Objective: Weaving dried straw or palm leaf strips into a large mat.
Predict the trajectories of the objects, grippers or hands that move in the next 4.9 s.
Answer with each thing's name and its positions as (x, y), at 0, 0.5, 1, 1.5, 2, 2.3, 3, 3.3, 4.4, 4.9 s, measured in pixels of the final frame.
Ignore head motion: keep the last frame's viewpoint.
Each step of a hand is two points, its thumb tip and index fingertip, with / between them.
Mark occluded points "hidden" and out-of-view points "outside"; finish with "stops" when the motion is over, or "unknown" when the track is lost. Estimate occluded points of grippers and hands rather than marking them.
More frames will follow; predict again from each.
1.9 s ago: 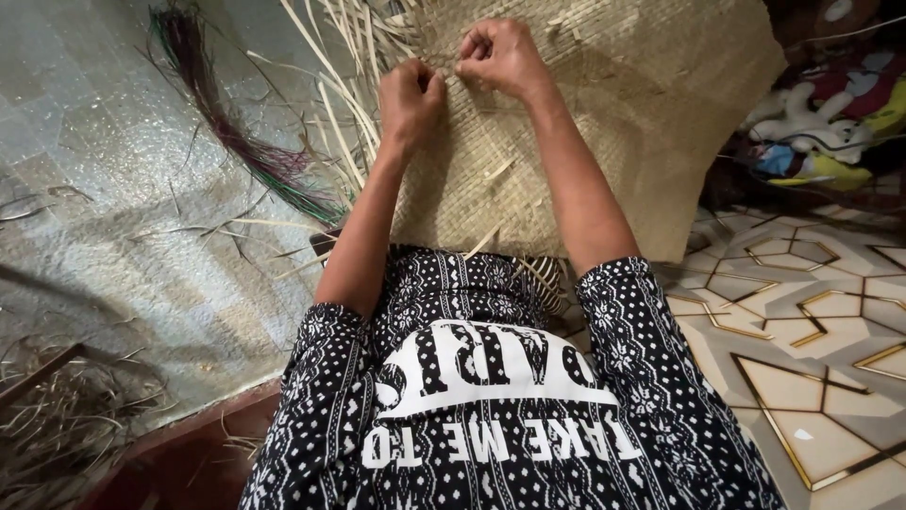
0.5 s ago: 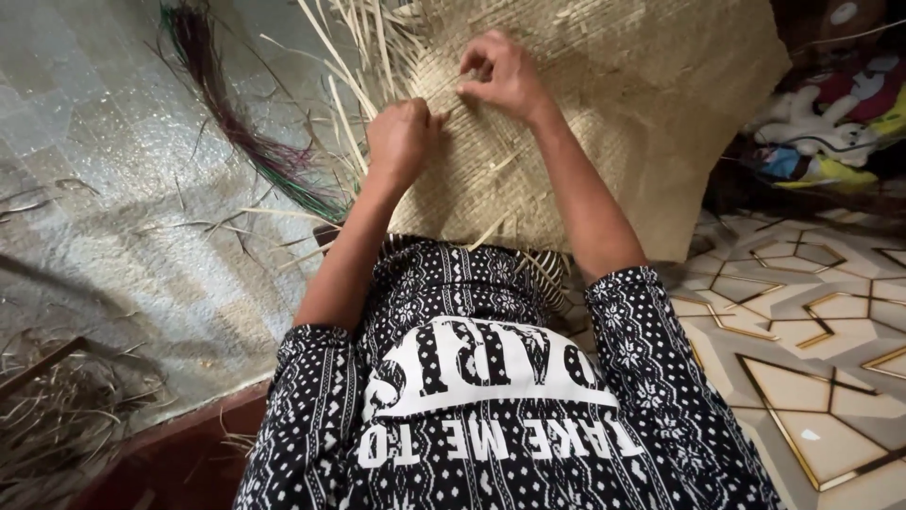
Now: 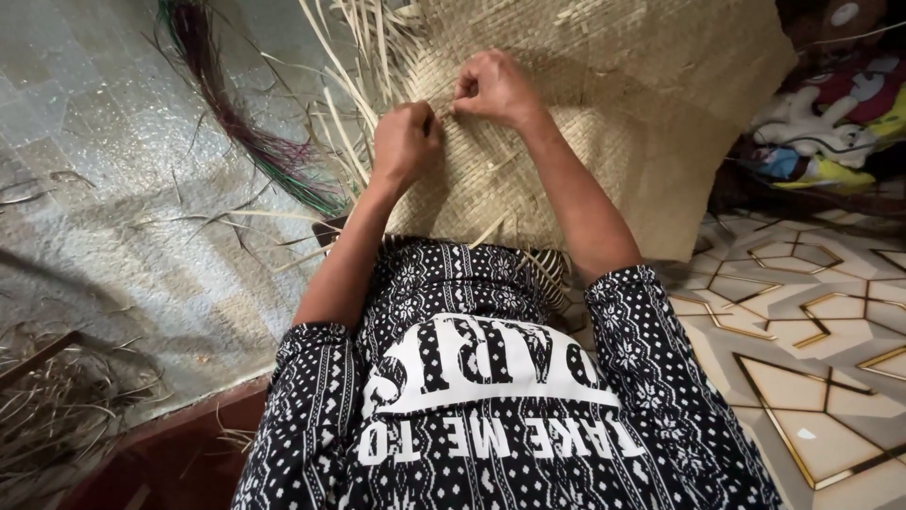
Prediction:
large woven straw mat: (573, 120) (575, 111) (573, 109) (568, 104) (565, 102) (578, 110) (577, 111) (582, 113) (571, 86) (557, 73)
left hand: (430, 126)/(430, 136) (450, 111)/(444, 120) (439, 122)/(413, 123) (421, 97)/(405, 95) outside (442, 60)/(421, 69) (474, 105)/(464, 118) (468, 136)/(449, 157) (392, 114)/(384, 158) (403, 125)/(387, 132)
right hand: (459, 105)/(464, 100) (459, 103)/(468, 95) (489, 30)/outside (494, 19)/outside (479, 48)/(478, 35) (468, 61)/(475, 46) (463, 64)/(474, 49) (468, 63)/(480, 48) (575, 211)/(510, 203) (693, 187)/(706, 161)

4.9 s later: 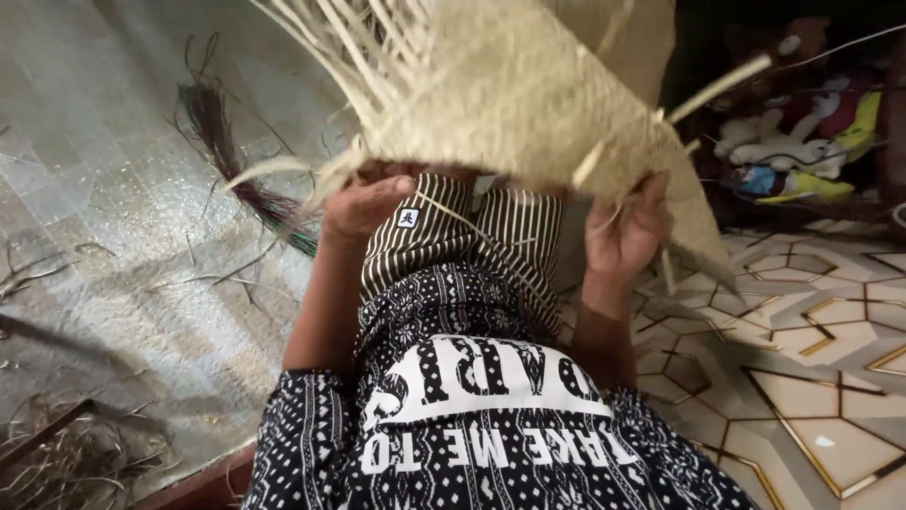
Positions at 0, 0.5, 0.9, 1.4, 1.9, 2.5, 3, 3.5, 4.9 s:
large woven straw mat: (524, 99) (530, 58) (542, 59) (547, 68) (568, 25) (531, 75) (540, 87) (548, 79) (528, 74)
left hand: (393, 150)/(380, 157) (478, 117)/(507, 83) (416, 75)/(429, 68) (373, 39)/(382, 23) (299, 50)/(301, 33) (265, 75)/(266, 60) (144, 64)/(144, 78) (53, 201)/(4, 162) (373, 159)/(376, 158)
right hand: (662, 192)/(668, 167) (672, 127)/(642, 91) (638, 129)/(574, 118) (621, 175)/(610, 166) (713, 91)/(742, 58) (593, 154)/(601, 151) (606, 190)/(605, 193) (601, 156)/(592, 150) (405, 141)/(395, 134)

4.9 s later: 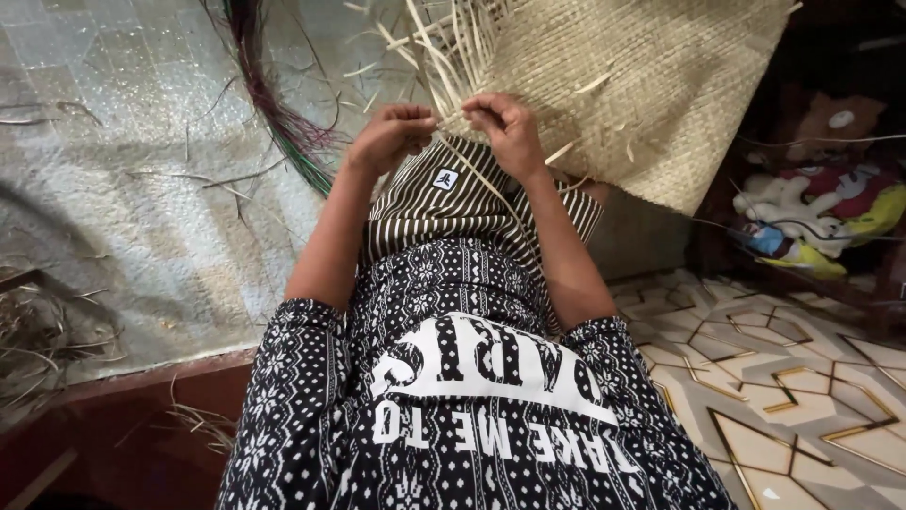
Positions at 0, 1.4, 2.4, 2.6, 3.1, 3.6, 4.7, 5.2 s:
left hand: (431, 124)/(434, 125) (457, 133)/(455, 131) (464, 119)/(465, 117) (468, 123)/(470, 127) (479, 125)/(472, 126) (469, 119)/(467, 123) (474, 111)/(471, 124) (478, 128)/(460, 129)
right hand: (472, 116)/(465, 106) (455, 114)/(460, 108) (462, 107)/(465, 91) (468, 122)/(476, 117) (493, 105)/(503, 115) (479, 108)/(479, 95) (489, 153)/(483, 145) (673, 173)/(650, 196)

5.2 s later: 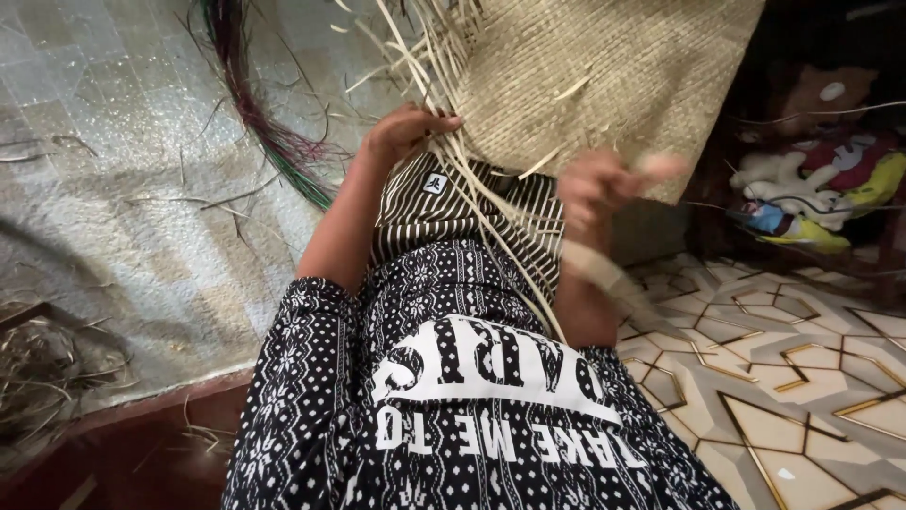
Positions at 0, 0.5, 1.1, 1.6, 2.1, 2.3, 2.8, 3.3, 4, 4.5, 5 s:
left hand: (460, 130)/(443, 132) (477, 126)/(452, 131) (453, 120)/(455, 112) (453, 113)/(440, 117) (445, 105)/(437, 118) (397, 83)/(405, 120) (426, 141)/(425, 150) (423, 142)/(425, 147) (426, 133)/(432, 137) (428, 124)/(433, 135) (441, 129)/(447, 122)
right hand: (653, 164)/(633, 189) (677, 150)/(642, 228) (470, 101)/(464, 97) (462, 105)/(456, 105) (412, 203)/(407, 208) (457, 99)/(446, 90) (471, 111)/(465, 97) (434, 119)/(423, 113) (420, 109)/(421, 117) (432, 129)/(429, 125) (434, 115)/(438, 103)

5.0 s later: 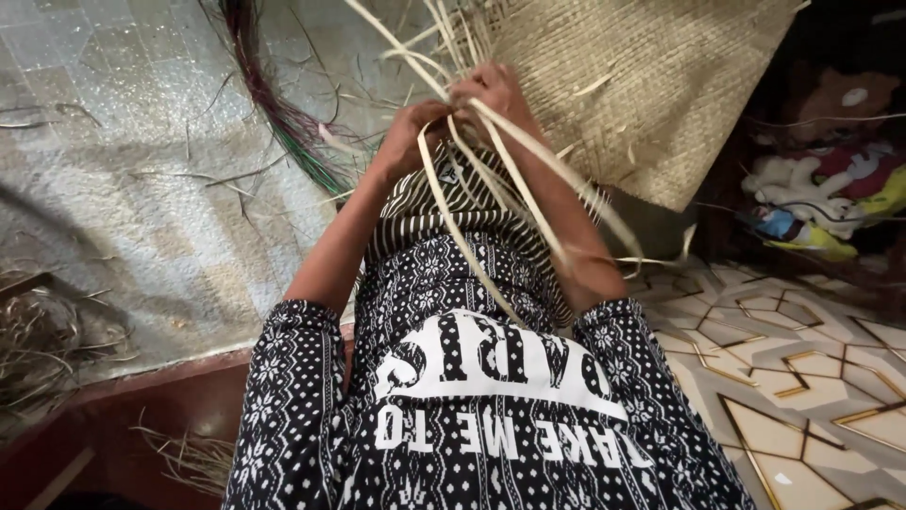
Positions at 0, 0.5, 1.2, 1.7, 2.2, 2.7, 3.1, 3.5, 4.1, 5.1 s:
large woven straw mat: (630, 85) (628, 89) (632, 83) (629, 92) (619, 93) (621, 98) (613, 95) (613, 95) (628, 101) (634, 97)
left hand: (458, 124)/(465, 116) (463, 121)/(469, 123) (467, 137)/(477, 119) (469, 115)/(474, 107) (456, 107)/(454, 114) (470, 75)/(461, 78) (441, 33)/(434, 46) outside/(376, 3) (485, 116)/(479, 124) (500, 80)/(500, 82)
right hand: (452, 108)/(456, 96) (451, 109)/(457, 104) (467, 103)/(472, 97) (469, 130)/(464, 111) (459, 136)/(457, 123) (472, 180)/(471, 175) (516, 212)/(497, 211) (575, 261)/(554, 241) (593, 130)/(597, 117) (522, 78)/(529, 60)

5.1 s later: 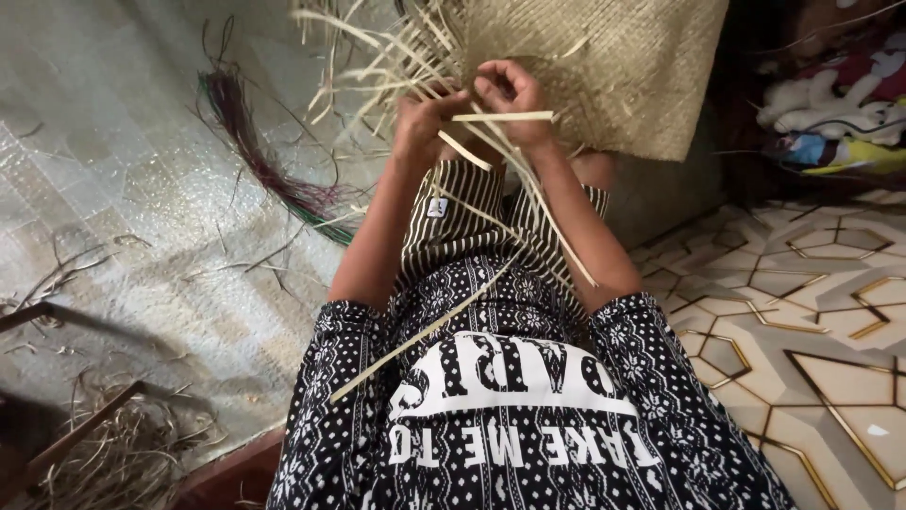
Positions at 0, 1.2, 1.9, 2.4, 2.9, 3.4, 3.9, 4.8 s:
large woven straw mat: (592, 71) (597, 35) (616, 57) (621, 63) (631, 71) (629, 78) (627, 73) (626, 72)
left hand: (458, 96)/(461, 97) (451, 87)/(438, 70) (436, 124)/(436, 146) (459, 130)/(464, 149) (455, 133)/(460, 135) (396, 164)/(408, 143) (463, 121)/(468, 134) (457, 130)/(461, 138)
right hand: (478, 87)/(481, 69) (399, 125)/(403, 128) (497, 95)/(495, 88) (497, 92)/(499, 85) (507, 101)/(499, 90) (504, 102)/(502, 92) (502, 100)/(501, 91) (478, 108)/(479, 95)

